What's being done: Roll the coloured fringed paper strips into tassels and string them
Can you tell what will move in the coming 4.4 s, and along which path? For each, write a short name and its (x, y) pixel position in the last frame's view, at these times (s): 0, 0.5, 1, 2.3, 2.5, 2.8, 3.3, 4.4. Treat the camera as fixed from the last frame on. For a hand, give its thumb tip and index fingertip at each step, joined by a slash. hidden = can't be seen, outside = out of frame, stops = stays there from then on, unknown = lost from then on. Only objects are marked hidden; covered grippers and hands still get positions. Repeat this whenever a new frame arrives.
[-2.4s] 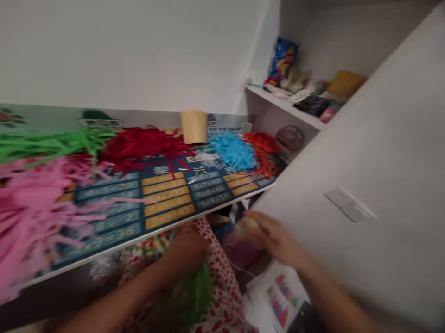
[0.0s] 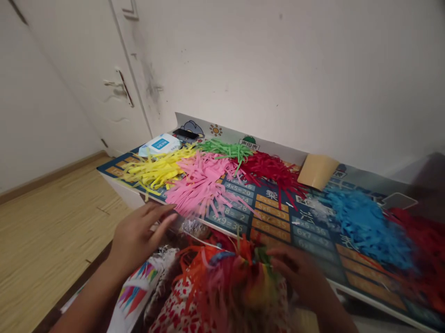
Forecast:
multicoloured paper tassel bunch on a white string: (233, 277) (244, 283) (239, 280) (259, 280) (261, 279) (263, 280) (259, 289) (261, 257)
left hand: (177, 216)/(177, 207) (262, 264)/(260, 267) (260, 285)/(257, 285) (260, 272)/(257, 270) (262, 275)/(259, 273) (272, 282)/(266, 275) (264, 272)/(262, 277) unknown
right hand: (271, 258)/(265, 254) (289, 267)/(287, 272) (398, 306)/(393, 299) (278, 291)/(274, 288) (280, 288)/(275, 288) (276, 283)/(272, 283) (274, 280)/(266, 275) (273, 267)/(264, 271)

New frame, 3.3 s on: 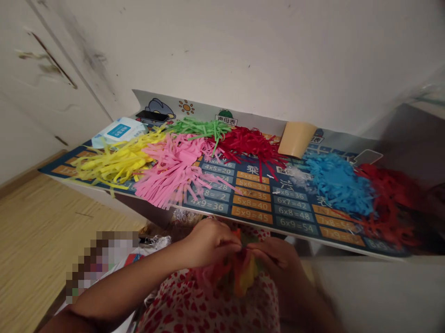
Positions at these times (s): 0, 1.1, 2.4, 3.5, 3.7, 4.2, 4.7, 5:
multicoloured paper tassel bunch on a white string: (236, 264) (238, 234) (229, 244) (225, 270) (222, 271) (183, 268) (181, 278) (179, 279)
right hand: (251, 252)/(244, 249) (249, 241)/(242, 246) (244, 258)/(243, 268) (249, 253)/(248, 265) (248, 250)/(249, 262) (231, 240)/(231, 250) (234, 239)/(234, 249) (230, 236)/(230, 245)

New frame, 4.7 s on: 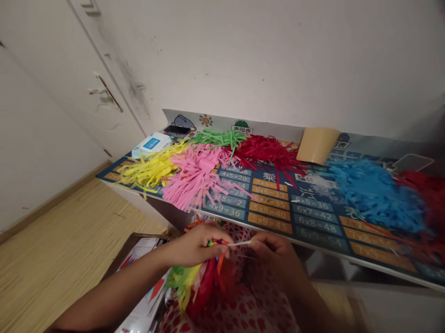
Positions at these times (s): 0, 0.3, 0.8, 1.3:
multicoloured paper tassel bunch on a white string: (202, 273) (199, 273) (136, 196) (222, 263)
left hand: (232, 247)/(233, 258) (227, 238)/(227, 251) unknown
right hand: (250, 242)/(251, 253) (246, 238)/(246, 248) (427, 293)/(432, 306) (286, 280)/(285, 241)

